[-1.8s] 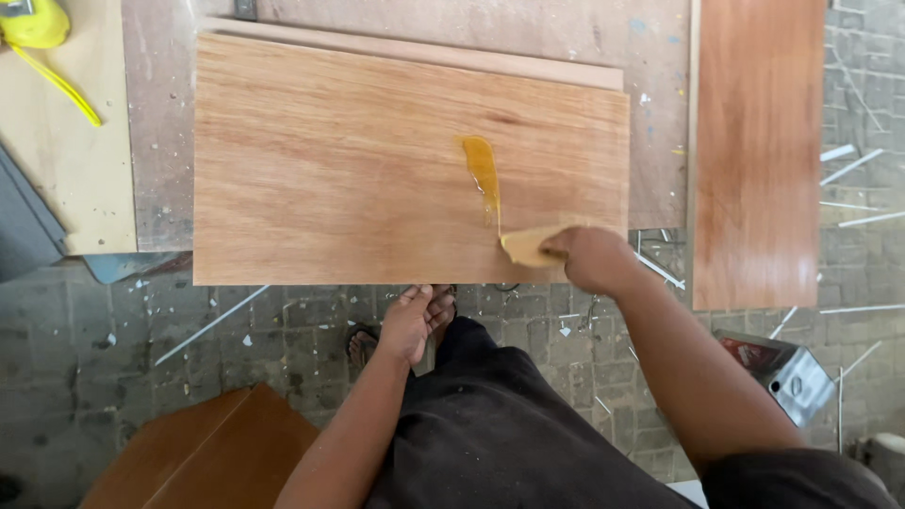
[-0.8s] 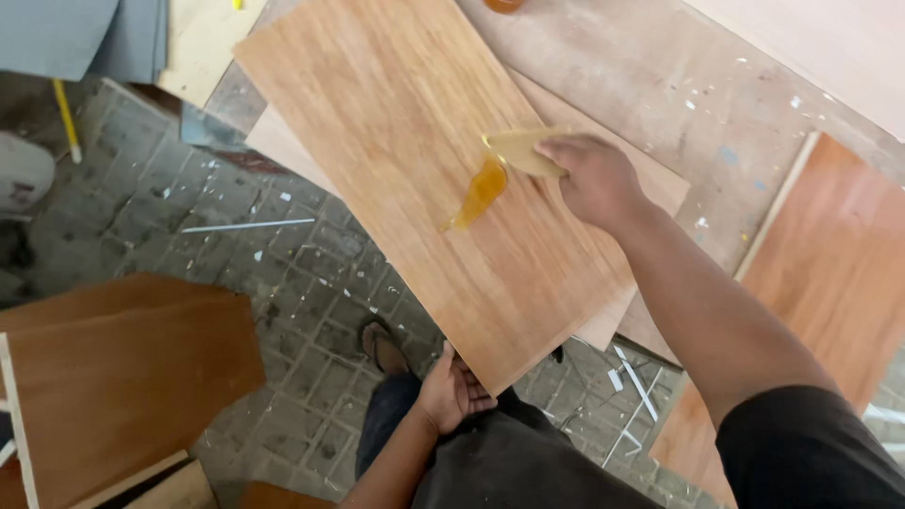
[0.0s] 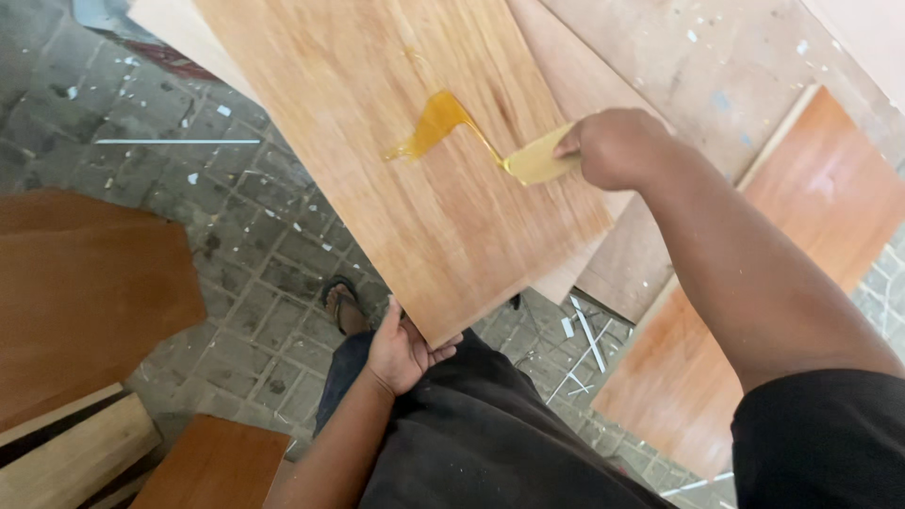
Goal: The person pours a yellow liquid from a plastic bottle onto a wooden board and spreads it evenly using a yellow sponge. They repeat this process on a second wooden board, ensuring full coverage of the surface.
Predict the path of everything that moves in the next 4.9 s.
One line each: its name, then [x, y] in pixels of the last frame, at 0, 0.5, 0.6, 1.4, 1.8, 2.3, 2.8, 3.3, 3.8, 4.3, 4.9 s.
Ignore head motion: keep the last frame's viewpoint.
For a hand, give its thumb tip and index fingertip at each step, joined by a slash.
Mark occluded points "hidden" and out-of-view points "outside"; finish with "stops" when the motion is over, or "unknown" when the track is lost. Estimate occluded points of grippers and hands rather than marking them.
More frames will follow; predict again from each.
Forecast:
orange-grained plywood board: [410, 120] [406, 123] [406, 124] [354, 130] [386, 132] [404, 122] [368, 138] [361, 137] [396, 145] [388, 141] [363, 119]
yellow glue spreader: [543, 157] [600, 236] [604, 247] [394, 47] [523, 199] [567, 264] [559, 235] [365, 123] [505, 250] [517, 296] [491, 124]
left hand: [390, 296]/[442, 305] [388, 289]/[440, 300] [390, 288]/[442, 300] [401, 292]/[450, 297] [398, 285]/[451, 299] [392, 284]/[444, 298] [398, 284]/[452, 297] [418, 284]/[465, 290] [420, 279]/[466, 298] [417, 276]/[463, 296] [446, 284]/[473, 296]
right hand: [592, 159]/[562, 157] [647, 249]/[609, 238] [660, 248]/[623, 242] [457, 61]/[407, 42] [563, 211]/[534, 203] [591, 287]/[569, 272] [627, 250]/[569, 232] [419, 118]/[384, 111] [537, 266]/[509, 257] [572, 306]/[525, 301] [508, 152]/[510, 112]

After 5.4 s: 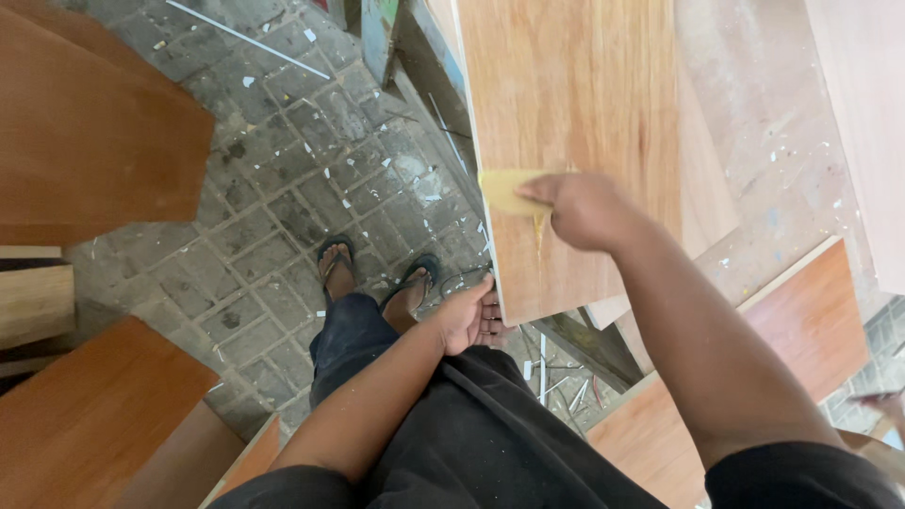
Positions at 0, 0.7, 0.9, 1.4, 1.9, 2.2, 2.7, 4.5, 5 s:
orange-grained plywood board: [573, 92] [604, 132] [625, 120] [670, 154] [670, 154] [614, 70] [583, 52] [448, 53] hidden
yellow glue spreader: [518, 191] [534, 343] [577, 342] [739, 419] [741, 412] [736, 331] [771, 298] [654, 92] [654, 92]
left hand: [489, 274]/[515, 299] [463, 255]/[508, 298] [463, 254]/[501, 286] [468, 210]/[489, 238] [465, 187]/[476, 221] outside/[425, 28] [284, 8]/[368, 68] [267, 18]/[343, 82] outside
right hand: [562, 210]/[522, 193] [567, 366]/[534, 349] [626, 382]/[583, 341] [728, 442]/[758, 401] [726, 432]/[757, 389] [707, 355]/[761, 315] [770, 341]/[789, 310] unknown

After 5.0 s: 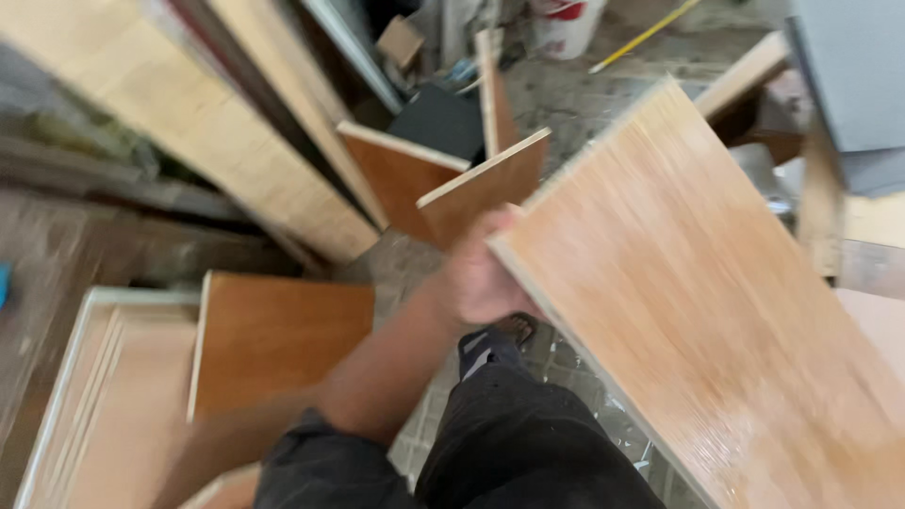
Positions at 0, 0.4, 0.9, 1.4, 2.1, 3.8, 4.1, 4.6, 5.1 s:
orange-grained plywood board: [735, 332] outside [430, 384] [421, 307] [432, 321] [574, 393] [712, 354] [779, 223] [809, 214]
left hand: [511, 210]/[570, 229] [153, 508]/[242, 443] [283, 367]/[315, 357] [325, 274]/[345, 276] [370, 319]/[386, 349] [486, 346]/[463, 332] [613, 280]/[584, 261] [707, 192]/[673, 181] [696, 175]/[680, 170]

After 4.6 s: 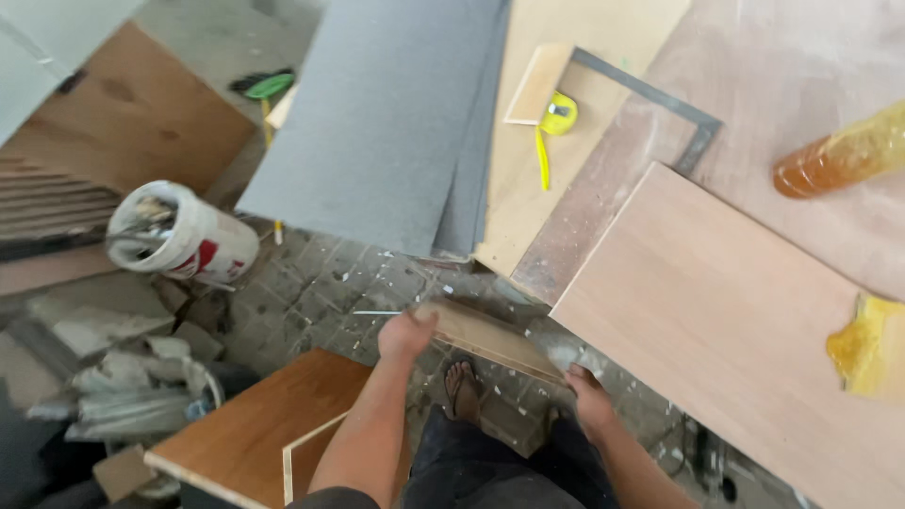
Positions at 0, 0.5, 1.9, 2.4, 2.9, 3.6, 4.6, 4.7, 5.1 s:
orange-grained plywood board: [492, 344] [492, 316] hidden hidden hidden hidden hidden hidden hidden
yellow glue spreader: [874, 346] [874, 346] [874, 346] [874, 346] [874, 346] [869, 342] [839, 309] [830, 334] [784, 486]
pale plywood board: [756, 332] [756, 332] [756, 332] [756, 332] [752, 338] [749, 349] [755, 352] [758, 350] [751, 336]
left hand: [437, 316]/[414, 321] [420, 278]/[410, 280] unknown
right hand: [572, 375]/[570, 369] [569, 350]/[573, 350] outside [865, 489]/outside outside outside [851, 340]/[836, 316] [857, 360]/[829, 345] outside/[785, 499]

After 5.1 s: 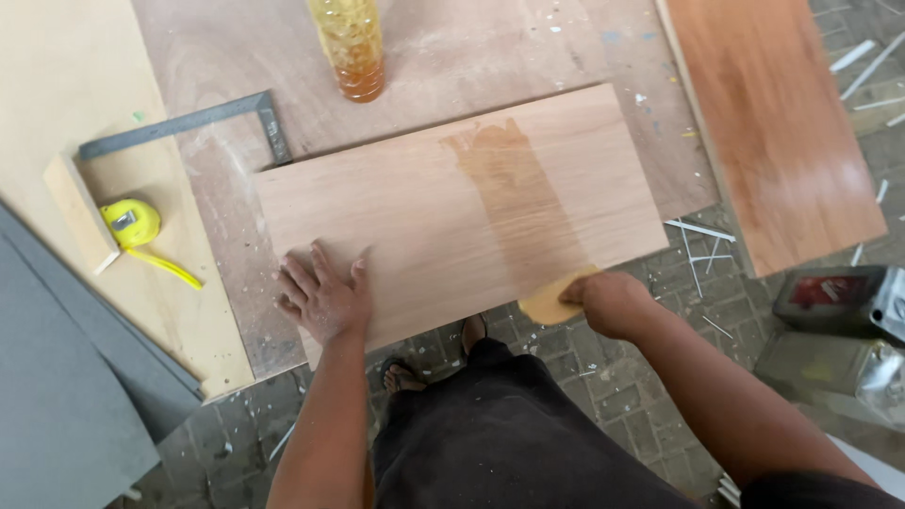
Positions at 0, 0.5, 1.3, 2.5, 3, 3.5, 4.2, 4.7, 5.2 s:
yellow glue spreader: [557, 297] [643, 249] [564, 139] [601, 123] [613, 143] [665, 275] [555, 132] [554, 127] [622, 269]
pale plywood board: [460, 219] [470, 232] [482, 219] [484, 216] [480, 222] [473, 229] [476, 224] [471, 223] [460, 236]
left hand: [359, 263]/[314, 249] [443, 316]/[462, 281] [434, 333]/[456, 290] [433, 337]/[451, 291] [431, 337]/[452, 292] [436, 328]/[458, 287] stops
right hand: [591, 302]/[566, 301] [650, 266]/[648, 245] [603, 149]/[571, 145] [616, 141]/[599, 123] [652, 150]/[614, 153] [720, 279]/[677, 276] [580, 149]/[552, 134] [580, 144]/[554, 127] [653, 273]/[629, 269]

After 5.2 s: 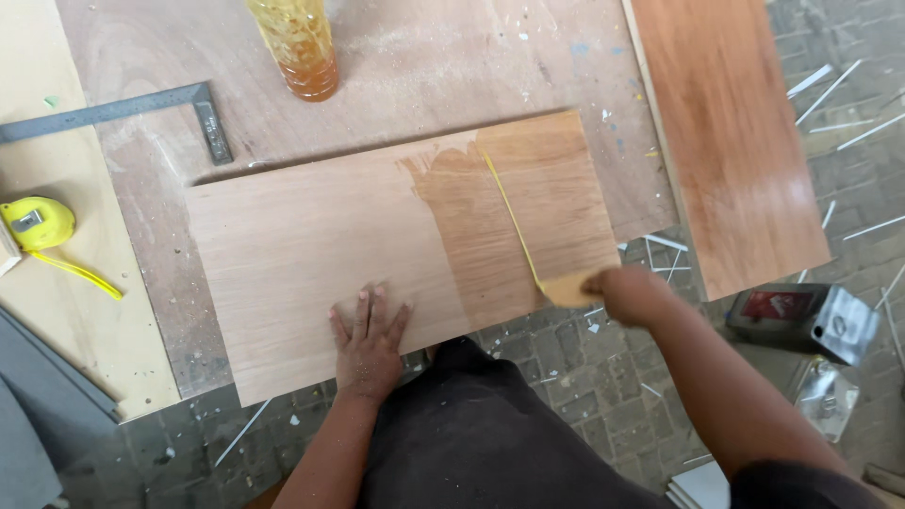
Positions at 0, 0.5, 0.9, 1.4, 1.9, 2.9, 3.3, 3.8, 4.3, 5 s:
yellow glue spreader: [577, 287] [496, 171] [474, 145] [490, 207] [510, 308] [427, 155] [456, 286] [424, 279] [383, 168] [405, 278]
pale plywood board: [406, 254] [415, 251] [421, 249] [417, 254] [407, 255] [423, 238] [411, 253] [401, 255] [416, 247] [412, 252]
left hand: [388, 347]/[409, 307] [392, 345]/[412, 302] [399, 345]/[411, 301] [392, 343]/[411, 306] [401, 341]/[411, 301] [371, 368]/[351, 304] [379, 367]/[347, 303] [312, 388]/[261, 341] [306, 389]/[271, 346] [303, 390]/[270, 347]
right hand: [606, 293]/[584, 287] [528, 182]/[503, 169] [507, 155]/[482, 141] [524, 212]/[503, 208] [561, 315]/[539, 305] [451, 181]/[431, 158] [488, 288]/[473, 278] [473, 304]/[447, 277] [412, 188]/[393, 171] [432, 280]/[421, 270]

